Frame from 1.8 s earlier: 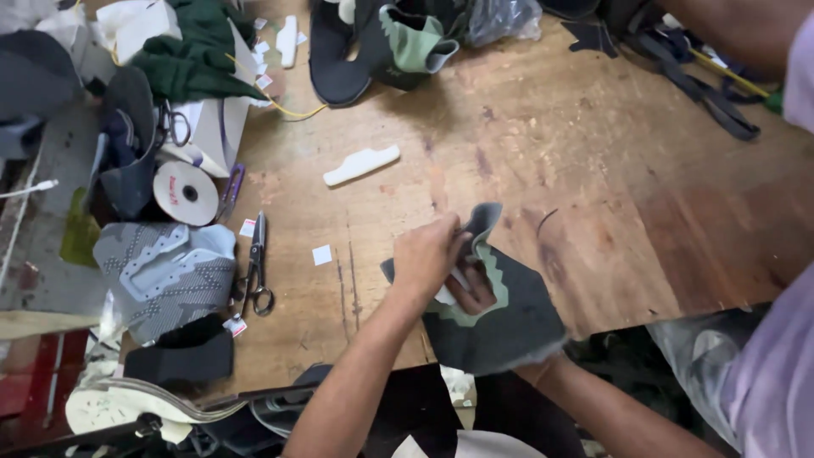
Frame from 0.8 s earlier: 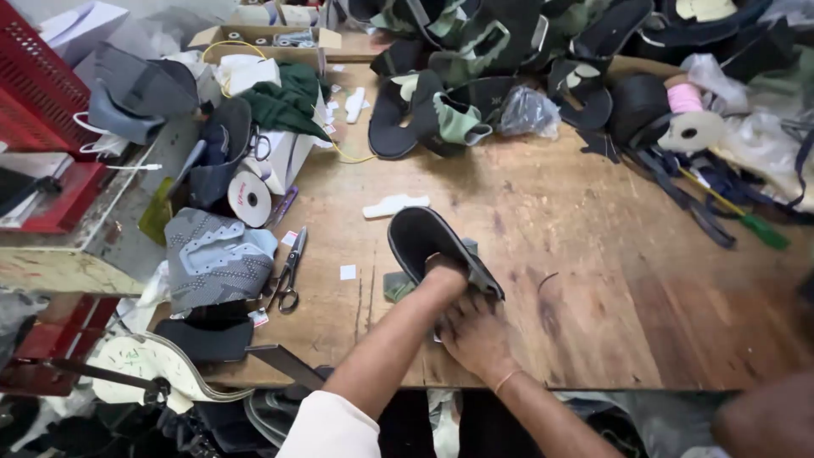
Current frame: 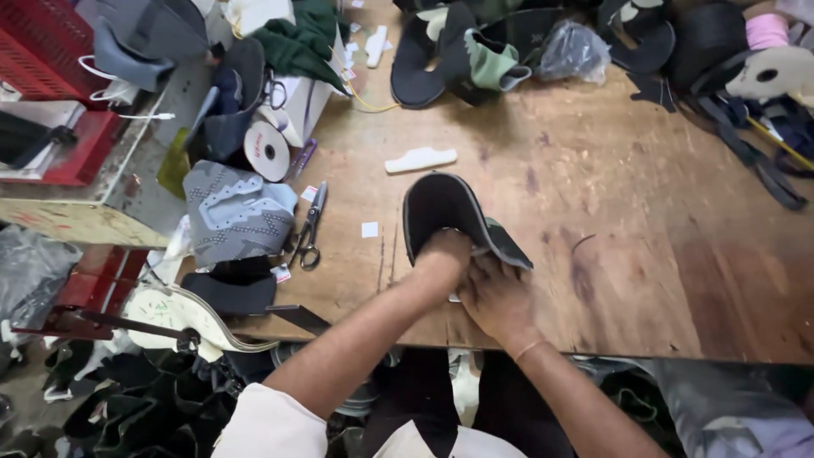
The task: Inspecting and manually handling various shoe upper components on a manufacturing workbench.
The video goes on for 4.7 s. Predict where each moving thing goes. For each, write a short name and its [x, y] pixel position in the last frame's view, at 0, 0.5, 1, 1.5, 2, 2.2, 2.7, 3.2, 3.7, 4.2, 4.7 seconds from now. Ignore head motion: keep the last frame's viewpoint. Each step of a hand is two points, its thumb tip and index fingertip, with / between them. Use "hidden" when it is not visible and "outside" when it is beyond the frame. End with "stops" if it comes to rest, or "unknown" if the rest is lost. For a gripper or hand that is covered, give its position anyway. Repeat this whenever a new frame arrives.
black shoe upper with green collar: [458, 223] [462, 233] [457, 238] [457, 224] [457, 236] [466, 247] [478, 223] [470, 272] [459, 284] [467, 272] [468, 275]
left hand: [463, 276]/[465, 265] [487, 272]/[486, 265] [473, 260]/[476, 257] [474, 258]/[474, 256] [454, 250]/[468, 259] [465, 264]/[470, 264] [469, 295]/[466, 278] [487, 329]/[486, 266] [463, 303]/[466, 262] [446, 247]/[467, 233] [461, 285]/[465, 257]
right hand: [465, 290]/[474, 272] [460, 287]/[475, 280] [461, 286]/[471, 261] [449, 311]/[471, 271] [451, 283]/[466, 254] [457, 286]/[474, 253] [468, 245]/[487, 247] [491, 310]/[492, 289] [409, 331]/[415, 301] [412, 337]/[417, 300] [453, 297]/[460, 253]

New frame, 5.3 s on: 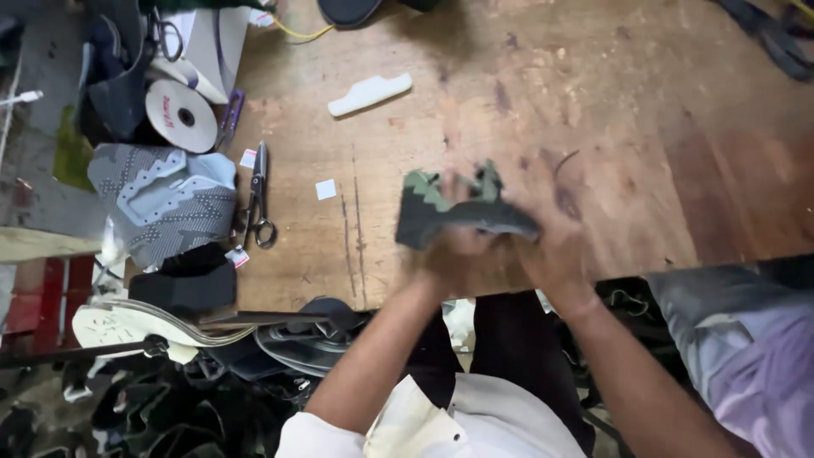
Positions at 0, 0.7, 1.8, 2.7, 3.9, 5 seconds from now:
black shoe upper with green collar: [458, 210] [472, 180] [481, 183] [509, 164] [445, 192] [441, 182]
left hand: [505, 234]/[504, 199] [467, 182]/[472, 169] [475, 166]/[461, 176] [481, 254]/[486, 195] [387, 208]/[387, 185] [458, 187]/[460, 163]
right hand: [508, 246]/[523, 199] [499, 229]/[488, 205] [472, 235]/[468, 200] [521, 196]/[507, 192] [430, 231]/[437, 191] [489, 192]/[486, 181]

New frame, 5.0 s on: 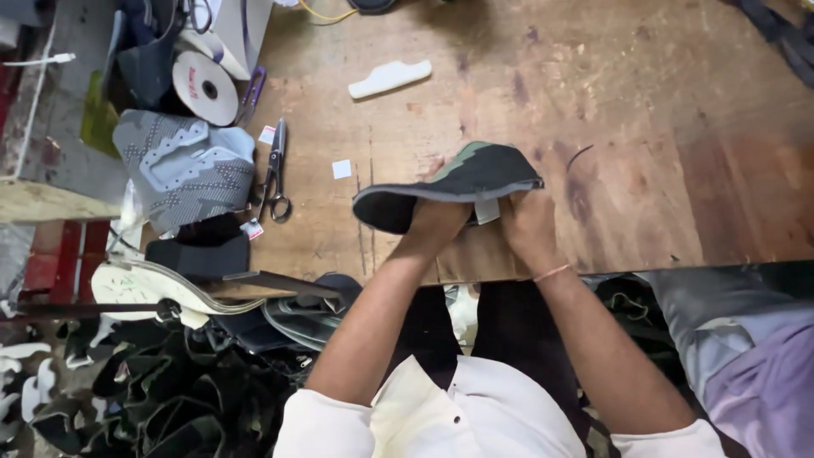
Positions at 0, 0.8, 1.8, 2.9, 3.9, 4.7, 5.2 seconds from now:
black shoe upper with green collar: [452, 184] [443, 183] [459, 188] [447, 179] [439, 192] [429, 193] [454, 174]
left hand: [468, 191]/[471, 168] [468, 182]/[464, 165] [468, 190]/[468, 166] [464, 193]/[463, 168] [443, 206]/[449, 176] [429, 207]/[431, 182] [470, 275]/[463, 253]
right hand: [498, 197]/[495, 186] [480, 198]/[491, 190] [477, 191]/[488, 183] [462, 234]/[470, 190] [458, 236]/[458, 205] [458, 209]/[456, 198] [468, 204]/[463, 189]

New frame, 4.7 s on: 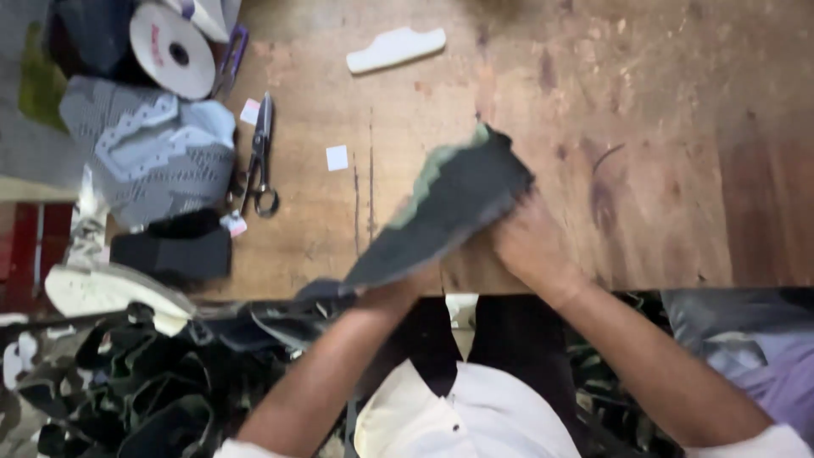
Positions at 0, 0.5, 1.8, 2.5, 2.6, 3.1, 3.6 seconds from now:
black shoe upper with green collar: [445, 204] [483, 191] [620, 230] [556, 223] [550, 228] [560, 203] [556, 200]
left hand: [444, 218]/[446, 188] [492, 305]/[486, 280] [602, 281]/[632, 240] [530, 276]/[523, 232] [529, 276]/[517, 233] [541, 278]/[536, 241] [549, 270]/[545, 235]
right hand: [480, 226]/[477, 212] [491, 222]/[486, 203] [508, 304]/[512, 259] [525, 284]/[550, 221] [526, 283]/[545, 219] [539, 253]/[538, 201] [536, 235]/[533, 208]

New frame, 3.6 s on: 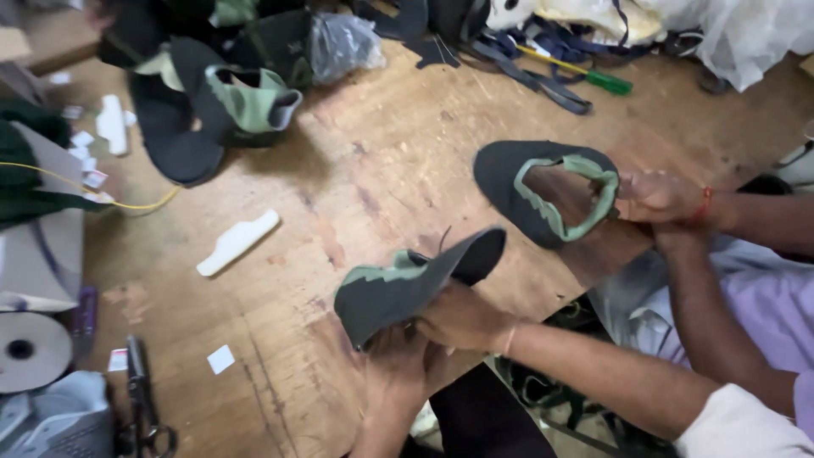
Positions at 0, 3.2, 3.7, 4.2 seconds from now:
black shoe upper with green collar: [410, 290] outside outside outside
right hand: [420, 320]/[406, 298] outside outside [375, 52]/[360, 46]

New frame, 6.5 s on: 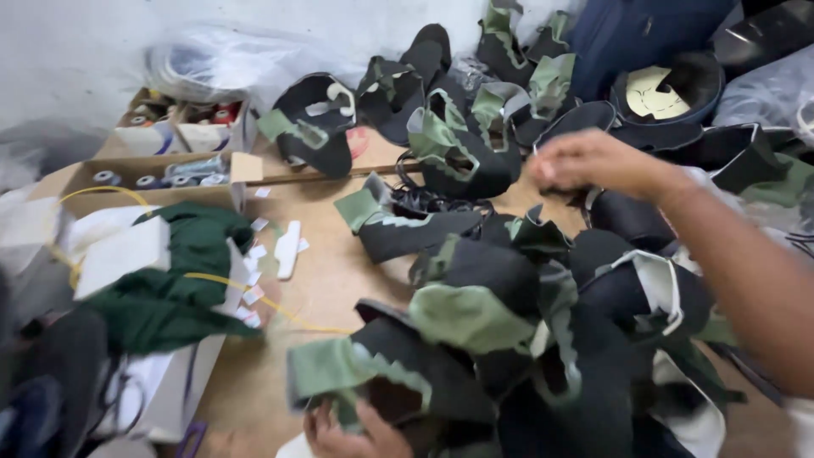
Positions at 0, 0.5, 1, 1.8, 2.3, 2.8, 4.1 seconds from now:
black shoe upper with loose green lining: [379, 375] [382, 373] [358, 368] outside stops
black shoe upper with green eyelet trim: [464, 153] [480, 172] [609, 309] outside stops
left hand: [371, 373]/[336, 379] [362, 348]/[340, 353] [335, 386]/[324, 401] outside outside outside outside
right hand: [549, 174]/[532, 167] [507, 207]/[512, 194] [684, 350]/[670, 318] outside outside outside outside

